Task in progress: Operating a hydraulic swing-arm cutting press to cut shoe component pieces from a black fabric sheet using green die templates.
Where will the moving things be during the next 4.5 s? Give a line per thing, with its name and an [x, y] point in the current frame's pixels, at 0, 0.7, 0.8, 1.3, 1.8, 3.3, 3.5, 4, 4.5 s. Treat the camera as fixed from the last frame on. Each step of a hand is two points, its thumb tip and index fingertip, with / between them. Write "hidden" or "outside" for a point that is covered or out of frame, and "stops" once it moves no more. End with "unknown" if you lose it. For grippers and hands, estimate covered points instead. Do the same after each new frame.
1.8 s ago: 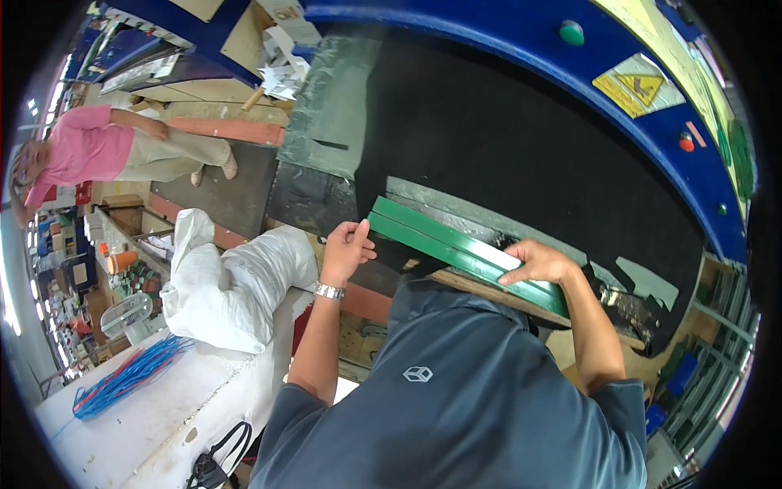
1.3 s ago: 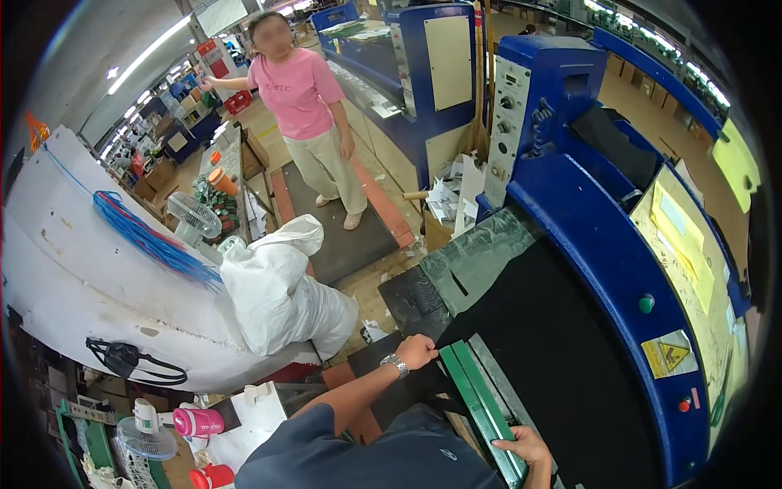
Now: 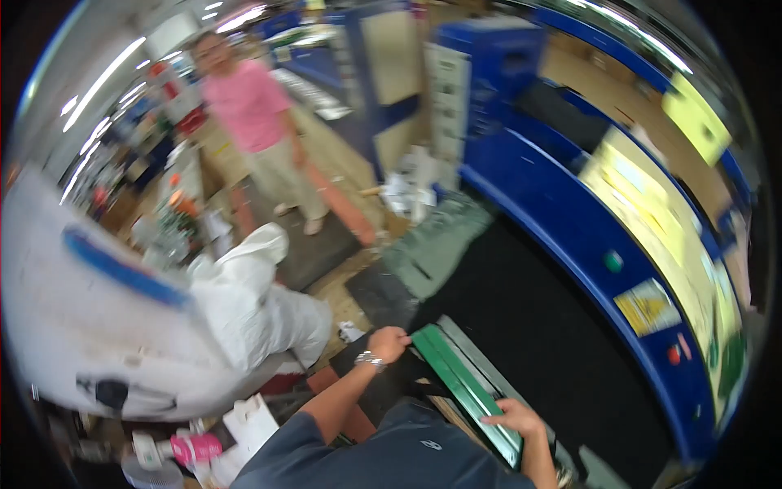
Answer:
green cutting die: [473, 383] [461, 385] [461, 385] [461, 385] [466, 383] [515, 349] [518, 352] [516, 360] [515, 359]
left hand: [408, 339]/[402, 340] [394, 337]/[387, 339] [394, 336]/[387, 339] [394, 337]/[387, 339] [396, 332]/[391, 338] [446, 307]/[443, 290] [442, 306]/[442, 290] stops
right hand: [480, 421]/[483, 418] [471, 417]/[471, 414] [471, 417]/[471, 414] [472, 417]/[472, 414] [476, 405]/[484, 412] [559, 410]/[589, 389] [552, 414]/[586, 392] [548, 421]/[584, 397] [548, 421]/[579, 398]

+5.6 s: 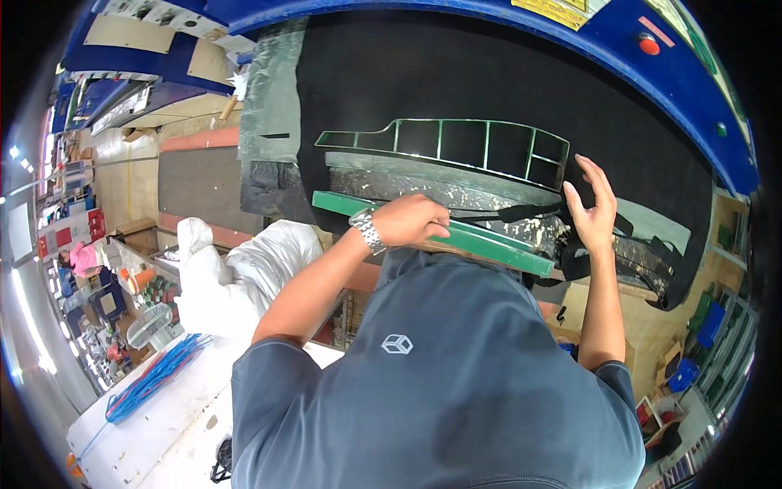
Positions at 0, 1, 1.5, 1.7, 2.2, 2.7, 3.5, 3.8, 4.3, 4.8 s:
green cutting die: [446, 142] [446, 142] [446, 142] [446, 142] [446, 142] [467, 124] [443, 125] stops
green cutting die: [446, 236] [230, 76] [407, 81] [407, 84] [414, 85] [457, 88] [393, 49] stops
sliding press table with cutting board: [458, 175] [458, 175] [458, 175] [458, 175] [458, 175] [458, 175] [458, 175] [458, 175] [454, 137] [469, 89]
left hand: [446, 238]/[442, 227] [286, 150]/[298, 132] [319, 101]/[324, 96] [327, 108]/[330, 101] [326, 120]/[329, 111] [324, 125]/[326, 115] [317, 124]/[315, 113] [367, 183]/[370, 178] [438, 222]/[438, 207] [445, 178]/[440, 161]
right hand: [571, 184]/[582, 159] [365, 177]/[378, 82] [487, 110]/[469, 61] [482, 115]/[466, 71] [499, 101]/[490, 73] [538, 190]/[569, 120] [555, 166]/[580, 113] [512, 433]/[528, 413] unknown

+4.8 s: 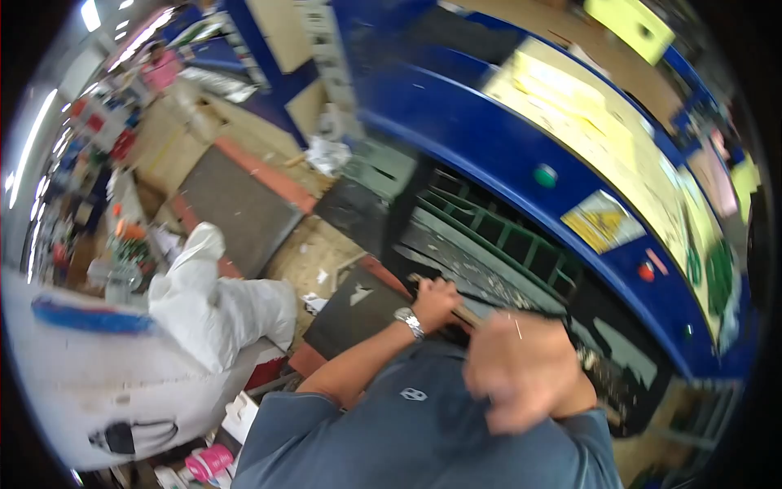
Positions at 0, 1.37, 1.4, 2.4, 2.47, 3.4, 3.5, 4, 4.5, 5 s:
green cutting die: [499, 242] hidden hidden [478, 282] [475, 285] [462, 361] stops
black cut fabric piece: hidden hidden hidden hidden hidden [483, 285] [491, 276] [525, 273] [470, 275] [378, 210]
sliding press table with cutting board: [501, 259] [533, 255] [534, 255] [480, 308] stops
left hand: [455, 321]/[458, 306] [491, 269]/[494, 254] [491, 268]/[494, 254] [402, 235]/[399, 231] [396, 231]/[393, 228] [409, 253]/[404, 249] [416, 245]/[412, 239] [504, 278]/[496, 283] [471, 314]/[471, 299] [324, 288]/[322, 278]
right hand: [491, 388]/[491, 374] [551, 315]/[565, 309] [552, 315]/[566, 309] [486, 316]/[495, 311] [483, 317]/[491, 314] [472, 394]/[478, 393] [468, 393]/[474, 392] [487, 347]/[504, 316] [500, 263]/[508, 241] [463, 118]/[470, 119]

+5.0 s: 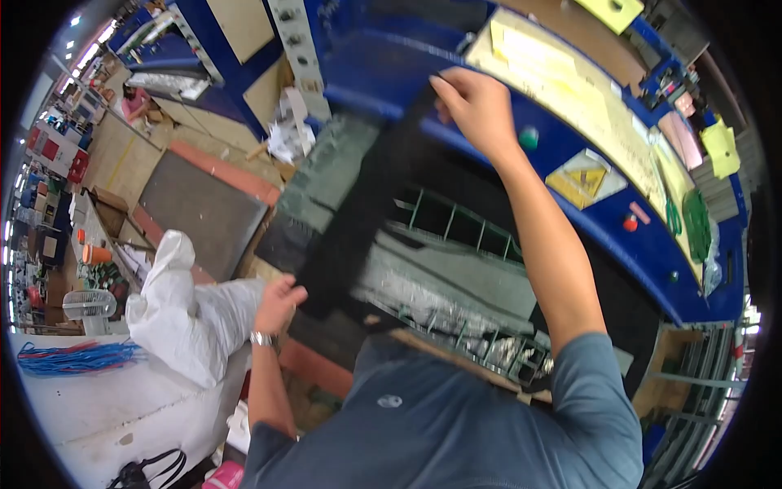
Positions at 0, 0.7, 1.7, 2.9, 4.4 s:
green cutting die: [464, 229] [461, 208] [476, 266] stops
black cut fabric piece: [367, 205] [343, 253] [343, 253] hidden [292, 286]
black cut fabric piece: hidden [441, 233] [471, 219] [337, 232] [241, 351]
left hand: [303, 291]/[299, 280] [363, 212]/[361, 205] [449, 205]/[445, 190] [300, 288]/[294, 284] [230, 237]/[269, 216]
right hand: [437, 91]/[442, 91] [478, 244]/[483, 186] [494, 253]/[495, 247] [372, 137]/[376, 123] [208, 235]/[222, 189]

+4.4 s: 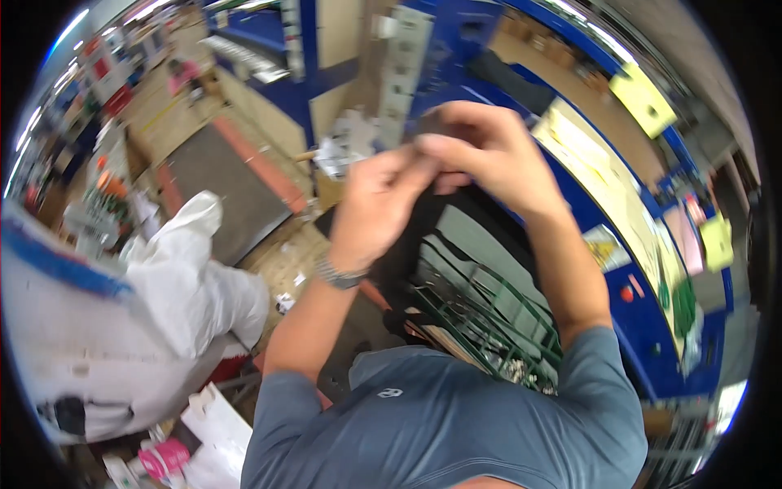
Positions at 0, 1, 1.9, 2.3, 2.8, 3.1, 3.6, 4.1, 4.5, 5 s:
black cut fabric piece: [409, 232] [440, 298] [378, 483] [389, 444] [406, 433] [414, 425] [418, 427] stops
black cut fabric piece: [413, 232] [506, 340] outside [397, 467] [413, 440] [422, 429] [426, 429] [424, 428] [426, 431] [429, 436]
left hand: [432, 154]/[450, 159] [471, 362]/[477, 315] outside/[395, 487] [389, 485]/[390, 481] [389, 488]/[395, 485] [388, 480]/[391, 475] [398, 482]/[397, 478] [402, 485]/[399, 481] [404, 486]/[401, 482] [405, 468]/[392, 464]
right hand: [423, 143]/[421, 128] [505, 299]/[492, 268] outside [411, 486]/[409, 480] [414, 399]/[414, 392] [421, 383]/[421, 377] [425, 387]/[423, 380] [426, 389]/[424, 383] [426, 395]/[423, 389] [427, 415]/[421, 410]

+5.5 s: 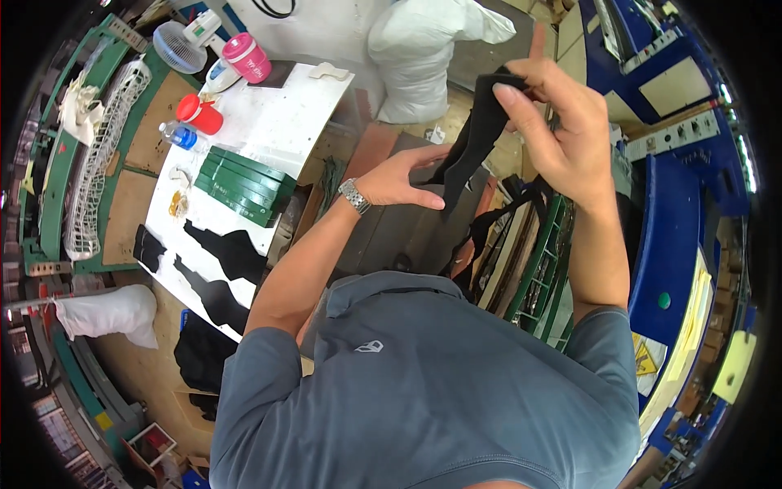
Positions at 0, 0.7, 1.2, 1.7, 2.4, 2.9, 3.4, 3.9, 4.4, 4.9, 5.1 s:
black cut fabric piece: [474, 144] [388, 111] [386, 62] [407, 17] [397, 96] [261, 203] [220, 271] [211, 281] [206, 295] stops
black cut fabric piece: [479, 147] [392, 109] [395, 61] [413, 15] [399, 94] [262, 201] [221, 270] [212, 280] [207, 294] stops
left hand: [440, 206]/[455, 148] [369, 182]/[427, 150] [291, 144]/[414, 133] [289, 51]/[460, 45] [345, 194]/[359, 137] [273, 268]/[275, 256] [252, 315]/[256, 311] [248, 328]/[252, 324] [248, 326]/[251, 323] [270, 333]/[271, 329] [253, 298]/[256, 298]
right hand: [497, 94]/[502, 76] outside unknown

